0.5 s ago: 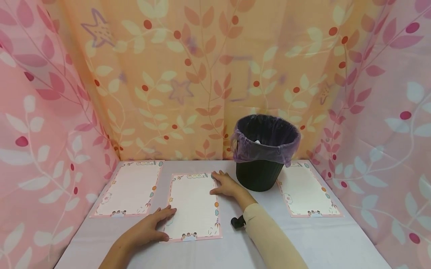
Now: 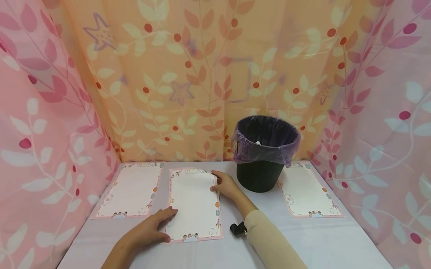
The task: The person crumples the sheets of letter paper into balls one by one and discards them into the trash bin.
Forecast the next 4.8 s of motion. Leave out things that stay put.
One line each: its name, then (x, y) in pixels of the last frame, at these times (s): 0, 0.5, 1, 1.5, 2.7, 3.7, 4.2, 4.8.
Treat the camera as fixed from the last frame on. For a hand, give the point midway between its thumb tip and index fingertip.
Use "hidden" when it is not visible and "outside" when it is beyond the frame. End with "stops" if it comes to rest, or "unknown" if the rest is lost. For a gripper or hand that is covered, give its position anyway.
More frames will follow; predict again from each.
white letter paper with pink decorated border: (195, 204) (195, 205) (194, 200) (193, 197) (201, 178) (209, 199) (201, 197) (208, 192)
left hand: (172, 226) (173, 226) (172, 223) (163, 203) (179, 183) (203, 195) (193, 190) (198, 191)
right hand: (210, 180) (213, 186) (213, 191) (215, 187) (227, 179) (210, 193) (202, 196) (208, 196)

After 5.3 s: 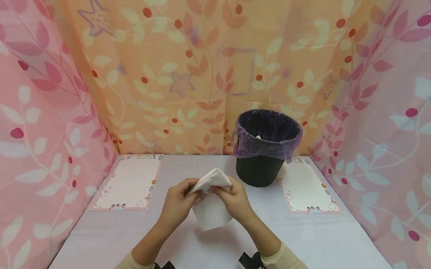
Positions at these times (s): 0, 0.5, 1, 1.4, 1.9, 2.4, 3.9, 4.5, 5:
white letter paper with pink decorated border: (211, 196) (200, 194) (200, 188) (208, 187) (203, 194) (198, 194) (203, 190) (214, 187) (211, 190)
left hand: (203, 190) (186, 187) (190, 182) (201, 187) (199, 187) (194, 182) (199, 194) (204, 189) (202, 190)
right hand: (210, 186) (210, 190) (206, 194) (210, 187) (208, 191) (203, 193) (205, 193) (218, 185) (212, 188)

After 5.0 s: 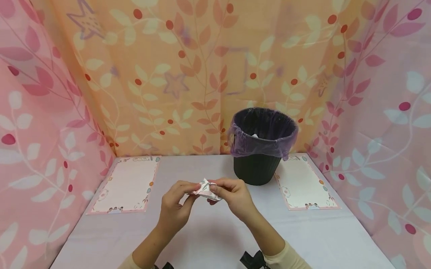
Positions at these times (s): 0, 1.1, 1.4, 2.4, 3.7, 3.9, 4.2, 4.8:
left hand: (198, 191) (204, 194) (206, 201) (195, 192) (206, 196) (205, 194) stops
right hand: (208, 188) (213, 185) (211, 190) (202, 188) (205, 189) (204, 190) (203, 196) (208, 193)

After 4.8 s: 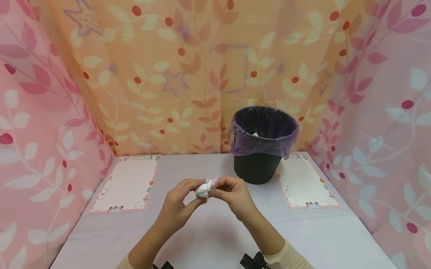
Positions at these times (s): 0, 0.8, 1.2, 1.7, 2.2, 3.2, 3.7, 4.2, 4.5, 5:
white letter paper with pink decorated border: (205, 189) (202, 195) (205, 188) (204, 191) (217, 178) (241, 168) (251, 164) (267, 149) (273, 133) (274, 108)
left hand: (204, 193) (202, 196) (204, 193) (205, 192) (205, 175) (236, 123) (241, 123) stops
right hand: (208, 192) (204, 197) (206, 190) (206, 191) (219, 179) (243, 168) (254, 164) (271, 148) (276, 129) (274, 103)

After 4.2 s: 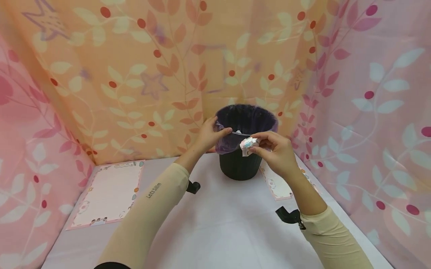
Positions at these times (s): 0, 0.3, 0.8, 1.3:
white letter paper with pink decorated border: (248, 146) (253, 129) (253, 105) (251, 98)
right hand: (252, 144) (255, 126) (252, 101) (250, 94)

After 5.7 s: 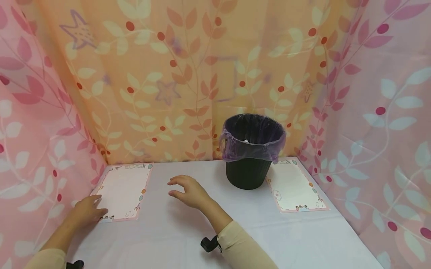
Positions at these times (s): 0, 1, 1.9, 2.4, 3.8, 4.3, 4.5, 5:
white letter paper with pink decorated border: (122, 191) (141, 198) (159, 203) (173, 206) (174, 205) (174, 206) (174, 205) (173, 201)
left hand: (101, 204) (118, 211) (136, 216) (150, 221) (148, 226) (149, 226) (149, 226) (149, 220)
right hand: (167, 189) (172, 187) (184, 184) (192, 184) (191, 184) (198, 180) (197, 182) (192, 183)

